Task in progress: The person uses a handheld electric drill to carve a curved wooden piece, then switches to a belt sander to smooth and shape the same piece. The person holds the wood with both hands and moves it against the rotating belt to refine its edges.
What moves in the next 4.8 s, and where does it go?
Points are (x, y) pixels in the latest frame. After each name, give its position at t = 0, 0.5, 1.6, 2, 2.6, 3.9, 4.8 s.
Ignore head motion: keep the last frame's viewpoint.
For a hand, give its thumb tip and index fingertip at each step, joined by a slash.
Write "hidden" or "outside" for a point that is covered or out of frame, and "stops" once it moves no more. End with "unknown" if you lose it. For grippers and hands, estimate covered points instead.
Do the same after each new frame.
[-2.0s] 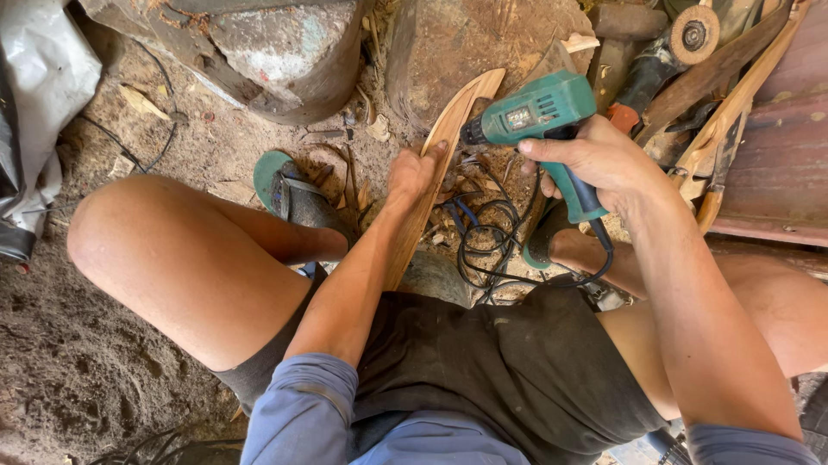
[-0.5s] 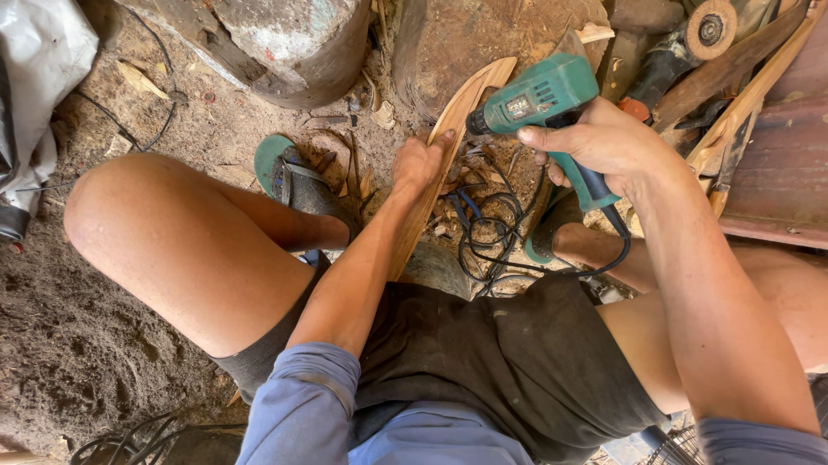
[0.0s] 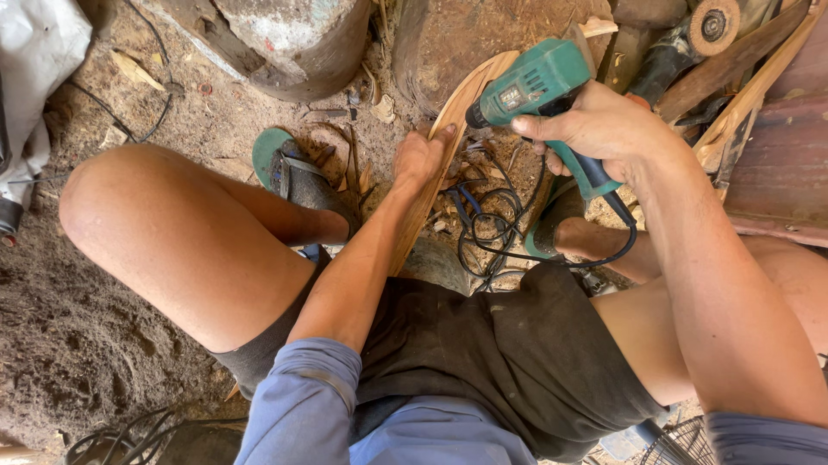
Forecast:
left hand: (451, 130)/(436, 130) (451, 131)/(438, 135) (445, 130)/(437, 151) (433, 154)/(422, 174) (435, 155)/(420, 185) (437, 156)/(426, 183) (438, 154)/(427, 181)
right hand: (515, 130)/(520, 125) (514, 131)/(520, 127) (538, 132)/(536, 117) (564, 110)/(560, 100) (541, 104)/(538, 102) (540, 100)/(541, 95) (535, 108)/(538, 104)

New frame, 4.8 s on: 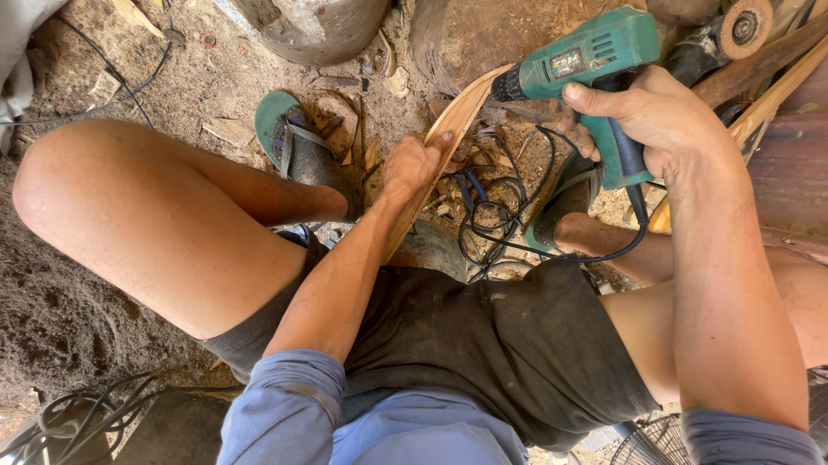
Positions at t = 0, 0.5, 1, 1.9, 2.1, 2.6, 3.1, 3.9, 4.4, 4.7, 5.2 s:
left hand: (450, 137)/(434, 165) (449, 139)/(430, 170) (451, 137)/(434, 150) (452, 136)/(432, 149) (452, 137)/(435, 147) (447, 136)/(434, 165) (441, 129)/(424, 133) (607, 165)/(623, 167) (482, 169)/(490, 172) (540, 57)/(522, 14) (462, 111)/(445, 105)
right hand: (568, 96)/(568, 93) (561, 101)/(562, 98) (552, 102)/(555, 95) (545, 104)/(544, 94) (538, 103)/(539, 94) (556, 99)/(557, 89) (752, 17)/(737, 10) outside outside outside (730, 80)/(714, 64)

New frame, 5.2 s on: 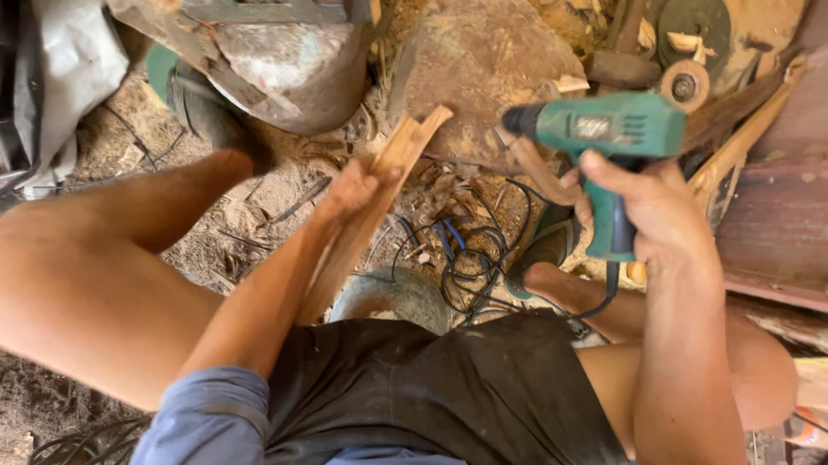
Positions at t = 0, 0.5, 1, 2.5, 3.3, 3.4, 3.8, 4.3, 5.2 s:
left hand: (402, 176)/(392, 170) (395, 206)/(377, 190) stops
right hand: (584, 156)/(581, 140) (498, 163)/(502, 160) (483, 161)/(489, 155) (484, 156)/(489, 153) (487, 160)/(488, 155) stops

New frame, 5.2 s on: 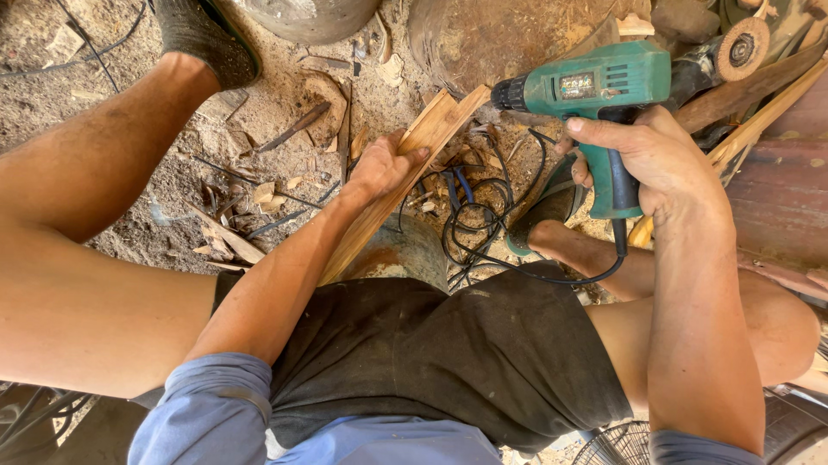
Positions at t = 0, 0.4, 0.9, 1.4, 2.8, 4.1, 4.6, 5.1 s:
left hand: (427, 155)/(400, 131) (427, 155)/(401, 131) (427, 153)/(401, 131) (428, 153)/(399, 129) (429, 153)/(402, 123) (532, 60)/(539, 87) (464, 92)/(460, 51) (460, 99)/(446, 70)
right hand: (573, 125)/(568, 116) (575, 124)/(569, 119) (576, 123)/(569, 118) (567, 128)/(567, 120) (546, 124)/(546, 116) (764, 111)/(755, 92) (665, 133)/(655, 119) (581, 127)/(577, 119)

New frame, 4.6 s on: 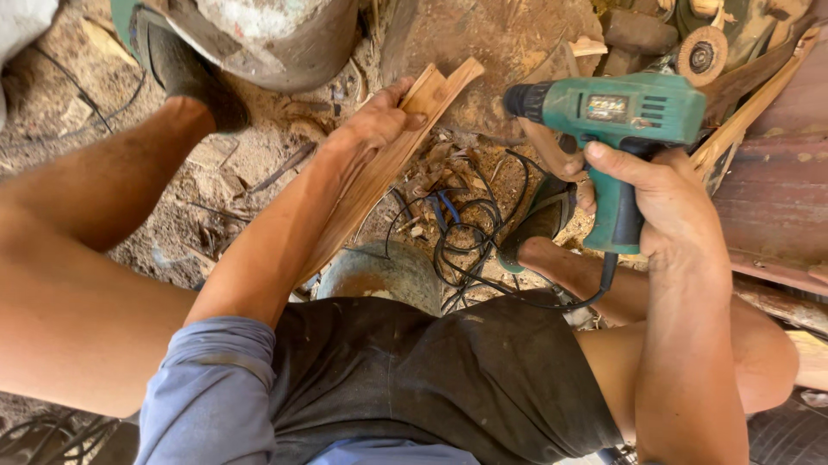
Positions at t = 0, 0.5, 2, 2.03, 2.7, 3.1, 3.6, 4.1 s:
left hand: (426, 122)/(421, 85) (424, 129)/(412, 103) (426, 130)/(415, 100) (426, 131)/(413, 102) (429, 128)/(410, 105) (427, 130)/(407, 107) (426, 130)/(408, 109) (419, 147)/(408, 134)
right hand: (591, 151)/(589, 137) (514, 152)/(516, 143) (503, 154)/(505, 139) (502, 153)/(505, 139) (487, 152)/(494, 135) (483, 156)/(491, 142) (473, 156)/(481, 141) (535, 135)/(539, 114)

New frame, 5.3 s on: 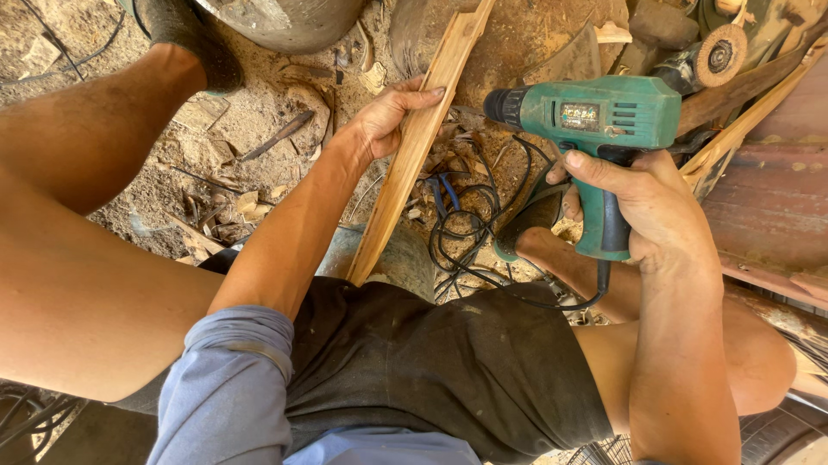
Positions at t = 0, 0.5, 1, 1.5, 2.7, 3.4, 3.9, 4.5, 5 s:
left hand: (443, 94)/(449, 89) (429, 88)/(440, 89) (439, 119)/(423, 80) (442, 119)/(423, 84) (440, 103)/(428, 83) stops
right hand: (573, 159)/(567, 149) (572, 159)/(567, 145) (554, 166)/(554, 153) (549, 162)/(547, 150) (527, 160)/(534, 133) (522, 160)/(529, 138) (520, 160)/(527, 143) (517, 159)/(525, 145) (511, 157)/(517, 149)

